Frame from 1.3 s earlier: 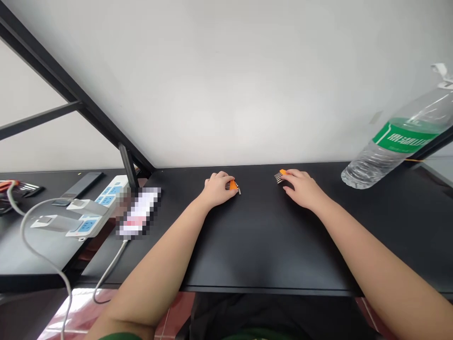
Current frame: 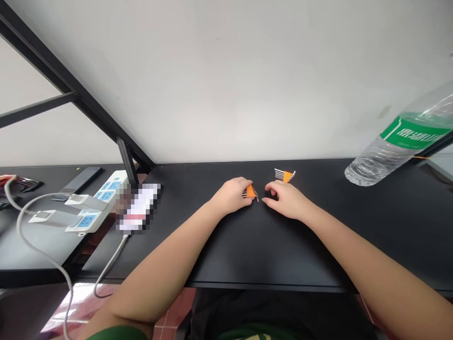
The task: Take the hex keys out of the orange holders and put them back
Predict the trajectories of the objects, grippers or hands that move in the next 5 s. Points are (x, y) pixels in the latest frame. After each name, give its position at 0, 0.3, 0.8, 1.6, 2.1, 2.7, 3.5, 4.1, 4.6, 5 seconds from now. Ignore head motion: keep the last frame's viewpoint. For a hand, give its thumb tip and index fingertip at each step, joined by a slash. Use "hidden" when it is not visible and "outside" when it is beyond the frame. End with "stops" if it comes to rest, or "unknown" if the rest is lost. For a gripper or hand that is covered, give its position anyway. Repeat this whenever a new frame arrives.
orange hex key holder: (251, 192) (255, 193) (247, 195) (254, 194) (250, 193) (250, 193) (251, 193) (252, 193) (254, 194) (262, 196)
largest silver hex key: hidden hidden (270, 197) (279, 195) (284, 194) (283, 196) (270, 209) stops
large silver hex key: hidden hidden hidden (264, 191) (287, 188) (291, 194) (288, 193) (282, 200) (276, 209) (276, 208)
left hand: (252, 198)/(255, 184) (256, 199)/(257, 189) (248, 202)/(253, 188) (258, 201)/(258, 189) (254, 199)/(254, 185) (254, 199)/(254, 187) (254, 199)/(255, 187) (255, 200)/(256, 182) (257, 201)/(258, 182) (262, 203)/(266, 191)
right hand: (265, 198)/(267, 194) (267, 196)/(266, 194) (290, 201)/(288, 203) (276, 193)/(268, 191) (298, 188)/(287, 186) (302, 195)/(297, 196) (298, 191)/(296, 195) (295, 201)/(290, 200) (290, 211)/(288, 209) (271, 203)/(266, 197)

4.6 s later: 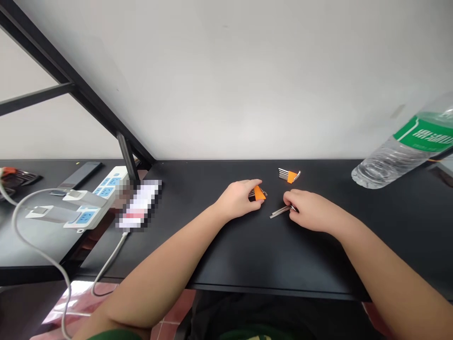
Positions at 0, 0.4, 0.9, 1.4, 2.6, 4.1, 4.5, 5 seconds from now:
orange hex key holder: (259, 194) (267, 197) (262, 195) (262, 195) (264, 193) (269, 199) (265, 196) (265, 195)
medium silver hex key: hidden (272, 195) (282, 191) (279, 207) (280, 205) hidden hidden hidden
thin silver hex key: hidden hidden hidden hidden hidden (277, 193) (281, 198) (277, 204)
left hand: (261, 201)/(263, 182) (267, 204)/(271, 191) (263, 203)/(265, 188) (264, 203)/(266, 188) (266, 201)/(268, 185) (272, 206)/(272, 195) (268, 202)/(267, 190) (267, 202)/(267, 189)
right hand: (295, 212)/(293, 210) (276, 203)/(271, 197) (294, 194)/(289, 191) (293, 212)/(287, 213) (294, 196)/(287, 192) (287, 197)/(284, 195) (294, 202)/(297, 201) (287, 214)/(286, 213)

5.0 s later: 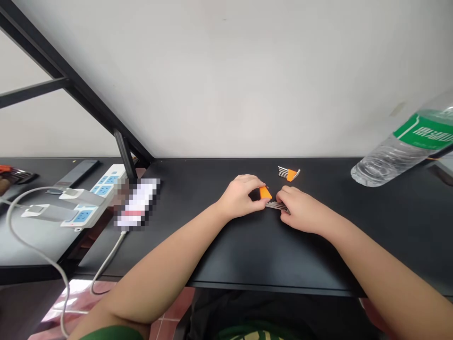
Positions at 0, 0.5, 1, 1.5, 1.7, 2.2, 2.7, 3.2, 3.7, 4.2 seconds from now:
small silver hex key: hidden (275, 190) (278, 187) (280, 200) (279, 202) hidden hidden hidden hidden hidden
tiny silver hex key: hidden hidden hidden hidden hidden (277, 187) (282, 198) hidden hidden hidden
left hand: (267, 200)/(267, 188) (272, 204)/(276, 185) (269, 204)/(271, 187) (267, 200)/(269, 180) (267, 199)/(268, 179) (274, 205)/(280, 185) (265, 201)/(268, 183) (266, 200)/(268, 181) (265, 198)/(266, 179) (265, 195)/(265, 177)
right hand: (286, 212)/(285, 211) (276, 197)/(271, 190) (290, 194)/(286, 191) (289, 204)/(291, 207) (289, 204)/(289, 208) (276, 190)/(273, 187) (295, 201)/(289, 204) (281, 214)/(284, 208) (294, 197)/(290, 194) (287, 212)/(288, 217)

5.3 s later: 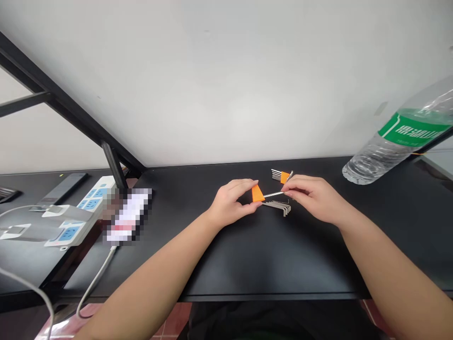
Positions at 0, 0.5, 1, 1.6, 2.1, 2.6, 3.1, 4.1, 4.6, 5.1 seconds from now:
largest silver hex key: (274, 195) (265, 205) (257, 203) hidden hidden hidden hidden hidden hidden hidden
large silver hex key: hidden hidden hidden (271, 207) (267, 198) (268, 196) (262, 201) hidden hidden hidden
left hand: (261, 203)/(260, 184) (266, 209)/(266, 188) (262, 204)/(265, 184) (252, 196)/(253, 181) (257, 200)/(257, 183) (258, 202)/(258, 184) (262, 205)/(263, 189) (258, 202)/(258, 184) (261, 205)/(260, 187) (260, 205)/(260, 187)
right hand: (289, 191)/(284, 196) (276, 201)/(272, 198) (265, 203)/(267, 200) (285, 209)/(285, 213) (279, 199)/(277, 205) (280, 195)/(274, 200) (272, 203)/(269, 202) (280, 200)/(280, 204) (278, 199)/(272, 203) (278, 197)/(273, 202)

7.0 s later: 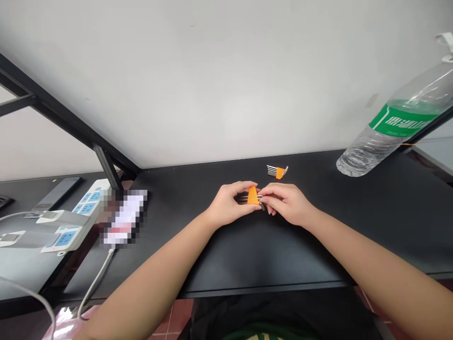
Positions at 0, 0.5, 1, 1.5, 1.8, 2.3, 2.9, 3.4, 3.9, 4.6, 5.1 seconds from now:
slim silver hex key: hidden (272, 198) (267, 195) (263, 191) (261, 194) hidden hidden hidden hidden hidden hidden
thin silver hex key: hidden hidden hidden hidden hidden (279, 191) (281, 191) (265, 192) (261, 192) (260, 192) hidden
left hand: (260, 209)/(257, 186) (257, 201)/(254, 183) (255, 201)/(254, 182) (257, 204)/(256, 185) (259, 207)/(258, 188) (257, 205)/(256, 186) (257, 205)/(256, 186) (258, 206)/(257, 187) (259, 207)/(259, 187) (264, 212)/(262, 191) (257, 204)/(256, 186)
right hand: (262, 199)/(259, 201) (274, 189)/(272, 193) (279, 203)/(280, 205) (274, 192)/(268, 196) (273, 196)/(268, 202) (286, 193)/(285, 196) (293, 193)/(293, 198) (277, 197)/(275, 199) (275, 194)/(268, 200) (261, 197)/(261, 194) (297, 191)/(296, 194)

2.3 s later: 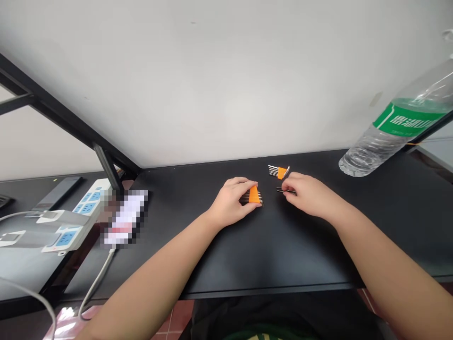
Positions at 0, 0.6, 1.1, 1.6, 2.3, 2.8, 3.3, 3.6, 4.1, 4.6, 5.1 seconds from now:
thin silver hex key: (280, 191) (282, 191) (266, 193) (263, 193) (262, 192) hidden hidden hidden hidden hidden hidden
small silver hex key: hidden hidden hidden hidden hidden (284, 189) (265, 192) stops
left hand: (258, 205)/(257, 186) (258, 205)/(257, 186) (259, 206)/(258, 187) (260, 207)/(260, 188) (265, 213)/(263, 192) (258, 205)/(257, 187) (259, 205)/(259, 186) stops
right hand: (287, 194)/(286, 196) (294, 193)/(294, 198) (278, 197)/(277, 200) (276, 194)/(269, 200) (262, 197)/(262, 195) (299, 191)/(297, 195) (277, 195)/(276, 198) (275, 189)/(270, 195) (278, 193)/(270, 199) stops

